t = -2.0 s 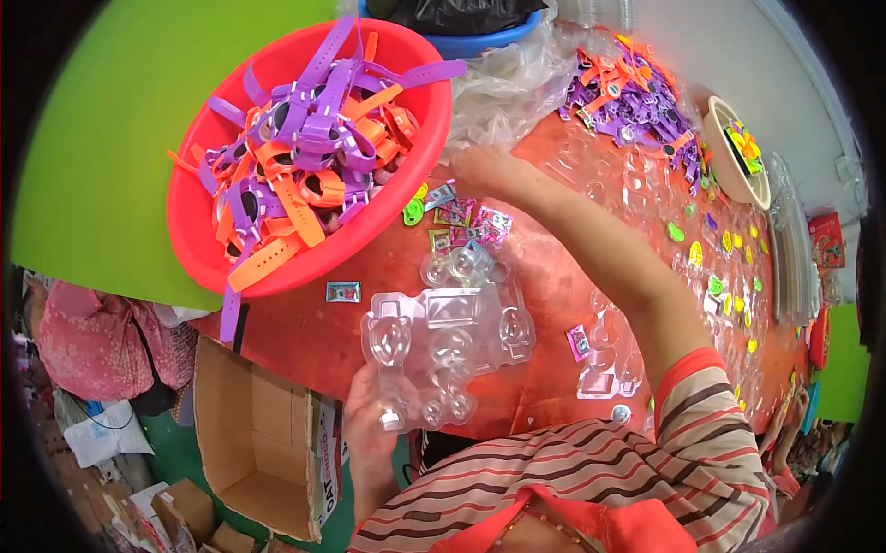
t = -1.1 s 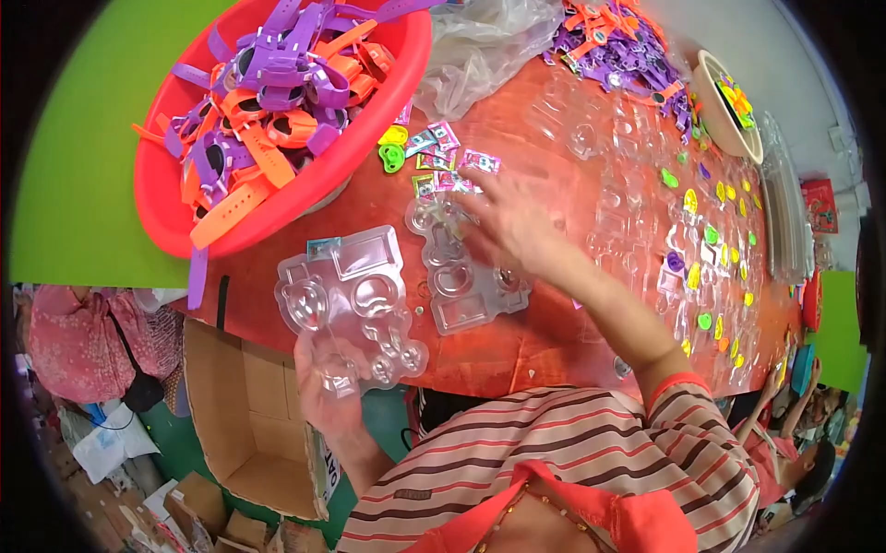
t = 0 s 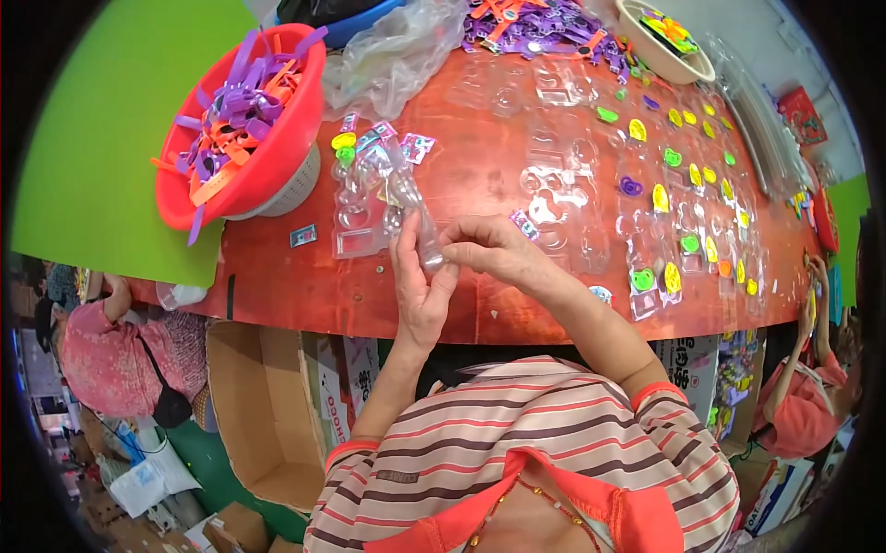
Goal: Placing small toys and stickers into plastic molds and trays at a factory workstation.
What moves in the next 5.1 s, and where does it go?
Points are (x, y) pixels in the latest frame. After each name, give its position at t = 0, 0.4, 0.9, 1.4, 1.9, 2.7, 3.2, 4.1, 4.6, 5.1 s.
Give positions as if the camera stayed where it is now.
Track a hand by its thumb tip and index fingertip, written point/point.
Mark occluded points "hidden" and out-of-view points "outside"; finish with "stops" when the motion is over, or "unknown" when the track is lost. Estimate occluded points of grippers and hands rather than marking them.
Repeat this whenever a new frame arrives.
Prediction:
stack of clear plastic trays: (413, 214) (439, 207) (439, 206) (440, 201) (449, 205) (337, 289) (362, 282) (395, 269) (404, 239) (424, 202)
clear plastic tray: hidden hidden hidden hidden hidden (603, 187) (483, 176) (479, 166) (480, 145) (484, 145)
left hand: (451, 263)/(413, 217) (466, 267)/(439, 211) (461, 262)/(437, 209) (451, 253)/(441, 211) (449, 256)/(445, 215) (326, 327)/(295, 294) (335, 326)/(315, 290) (343, 303)/(351, 269) (376, 274)/(366, 236) (410, 245)/(413, 207)
right hand: (447, 250)/(440, 251) (461, 242)/(456, 253) (464, 249)/(460, 258) (465, 243)/(454, 255) (466, 248)/(461, 256) (636, 205)/(622, 209) (520, 152)/(504, 143) (484, 87)/(474, 68) (477, 128)/(472, 104) (445, 269)/(444, 255)

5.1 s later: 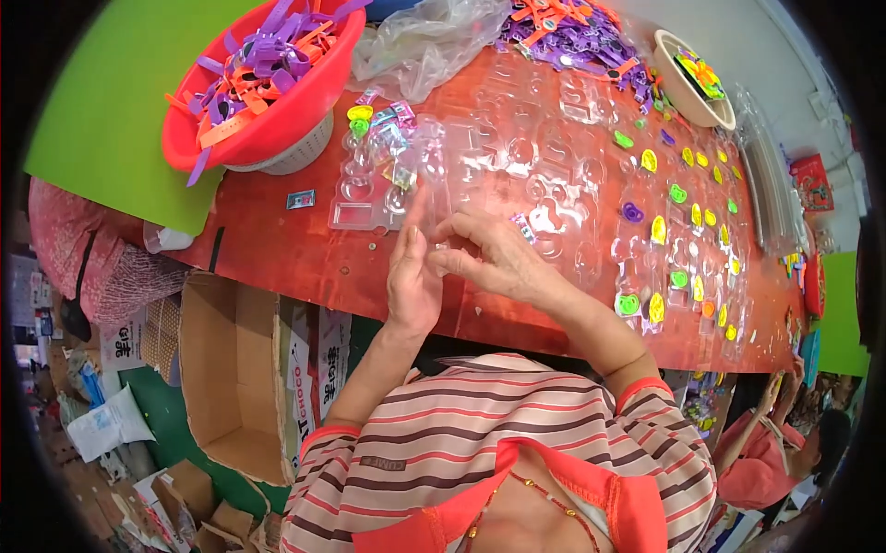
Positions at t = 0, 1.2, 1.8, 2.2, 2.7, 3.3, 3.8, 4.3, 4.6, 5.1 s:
stack of clear plastic trays: (432, 187) (457, 227) (418, 252) (336, 268) (322, 285) (377, 215) (445, 216) (465, 219) (389, 260) (308, 253)
clear plastic tray: hidden hidden (470, 241) (487, 229) (454, 272) (462, 237) stops
clear plastic tray: hidden hidden hidden hidden hidden hidden hidden hidden (548, 244) (535, 72)
left hand: (410, 226)/(419, 190) (426, 259)/(439, 235) (390, 280)/(395, 245) (297, 317)/(306, 279) (294, 327)/(293, 293) (416, 309)/(376, 238) (451, 306)/(433, 228) (450, 291)/(430, 227) (359, 297)/(353, 241) (283, 282)/(280, 268)
right hand: (441, 256)/(442, 242) (455, 286)/(442, 287) (529, 272)/(529, 281) (548, 218)/(540, 215) (488, 243)/(478, 230) (426, 302)/(420, 286) (448, 296)/(442, 287) (456, 294)/(449, 290) (593, 259)/(589, 269) (568, 126)/(566, 120)

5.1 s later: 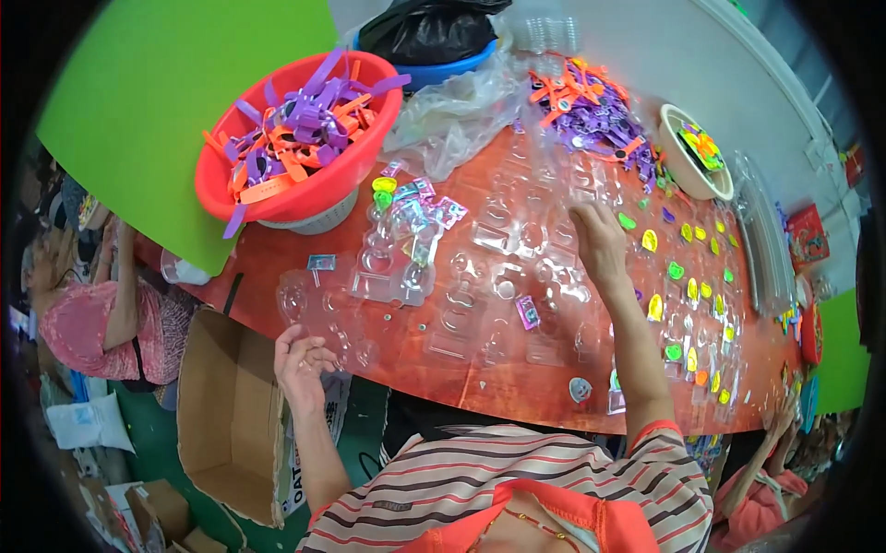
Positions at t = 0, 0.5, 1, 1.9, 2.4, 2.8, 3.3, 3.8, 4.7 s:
stack of clear plastic trays: (325, 318) (308, 311) (325, 314) (308, 328) (330, 320) (339, 287) (361, 290) (381, 300) (381, 300)
stack of clear plastic trays: (397, 253) (397, 253) (397, 253) (370, 271) (451, 215) (532, 231) (579, 240) (595, 261) (584, 277)
clear plastic tray: (551, 166) (478, 169) (492, 179) (524, 161) stops
left hand: (299, 342)/(295, 326) (288, 343)/(285, 326) (300, 351)/(297, 330) (286, 355)/(284, 340) (332, 367)/(334, 345) (365, 352)/(358, 337) (371, 306)/(359, 277) (397, 212)/(405, 187) (421, 224)/(430, 194)
right hand: (576, 216)/(575, 210) (466, 186)/(450, 165) (467, 196)/(450, 176) (417, 306)/(396, 292) (526, 241)/(520, 223) (611, 261)/(611, 243) (641, 285)/(643, 266) (655, 303)/(656, 284) (640, 306)/(639, 290)

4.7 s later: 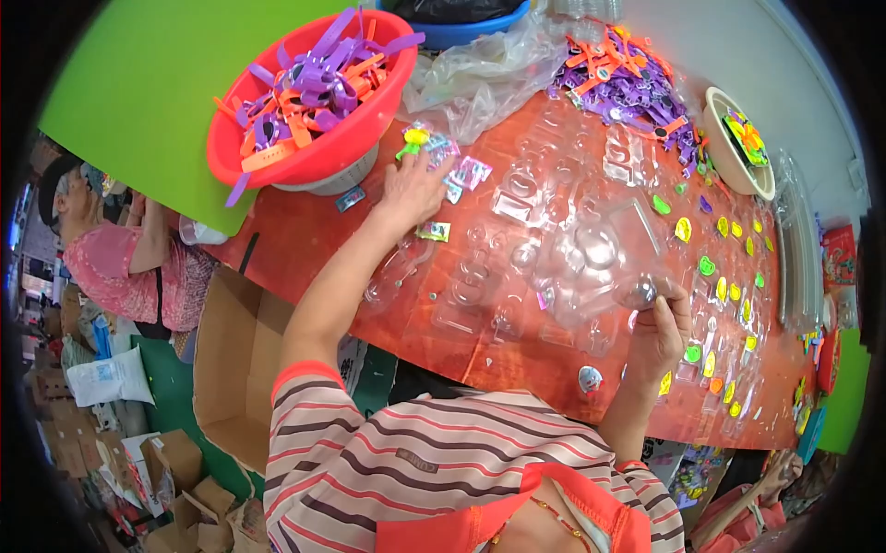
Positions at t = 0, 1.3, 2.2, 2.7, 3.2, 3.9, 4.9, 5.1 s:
stack of clear plastic trays: (602, 260) (529, 193) (550, 245) (541, 259) (534, 287) (536, 289) (554, 285) (544, 303)
left hand: (440, 188)/(450, 157) (536, 268)/(532, 204) (546, 291)/(545, 206) (545, 278)/(542, 210) (546, 278)/(553, 230) (537, 294)/(547, 242) (545, 297)/(548, 243) (537, 310)/(544, 264)
right hand: (660, 299)/(661, 282) (597, 234)/(594, 216) (565, 267)/(564, 252) (547, 284)/(542, 274) (551, 290)/(538, 292) (535, 314)/(535, 303) (552, 310)/(553, 316) (553, 324)/(552, 331)

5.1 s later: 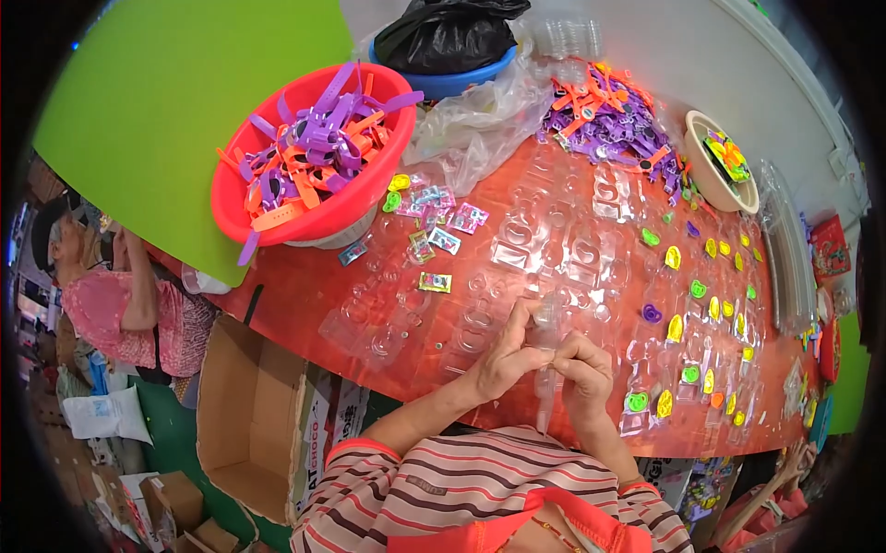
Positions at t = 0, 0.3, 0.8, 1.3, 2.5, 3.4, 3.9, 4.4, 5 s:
red basin of toy watches on a white basket: (313, 156) (313, 156) (313, 156) (313, 156) (313, 156) (313, 156) (315, 158) (319, 177) (463, 44)
stack of clear plastic trays: (548, 346) (507, 355) (528, 348) (509, 332) (628, 284) (595, 276) (426, 150) hidden hidden
left hand: (543, 353)/(547, 309) (512, 346)/(510, 310) (520, 344)/(522, 306) (468, 297)/(498, 283) (598, 351)/(604, 297) (350, 285)/(314, 262) (256, 231)/(280, 209) (230, 253)/(220, 258) (360, 87)/(399, 75)
right hand: (559, 365)/(558, 371) (652, 356)/(651, 363) (526, 341)/(531, 319) (580, 348)/(568, 317) (611, 329)/(602, 322) (618, 332)/(608, 326) (431, 162)/(433, 165) (391, 160)/(388, 164) (578, 77)/(559, 72)

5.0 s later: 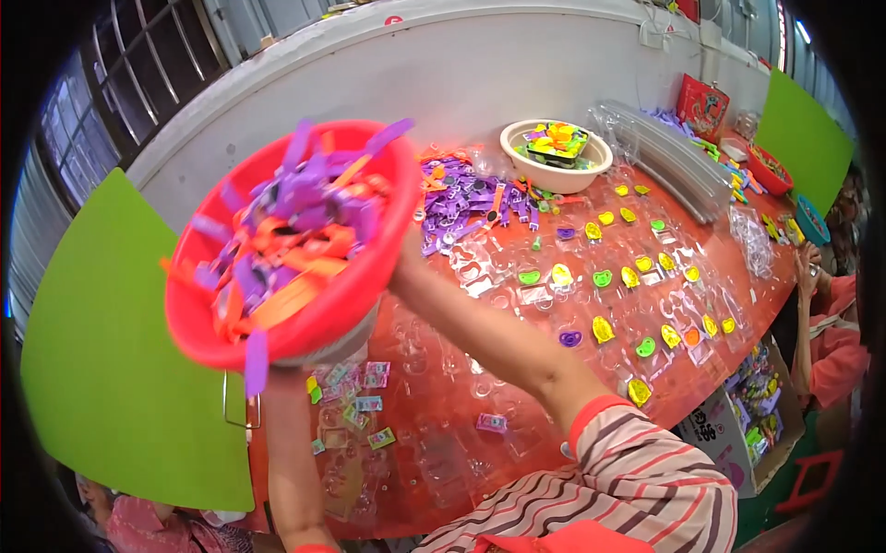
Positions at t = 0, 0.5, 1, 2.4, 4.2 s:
red basin of toy watches on a white basket: (291, 246) (481, 144) (456, 126) stops
stack of clear plastic trays: hidden hidden hidden (497, 169) outside
left hand: (238, 334)/(260, 304) (412, 176)/(432, 169) (406, 144)/(420, 132) (490, 209)/(485, 190) outside
right hand: (385, 212)/(369, 219) (513, 163)/(502, 164) (485, 127)/(475, 125) (524, 209)/(517, 199) (315, 402)/(319, 403)

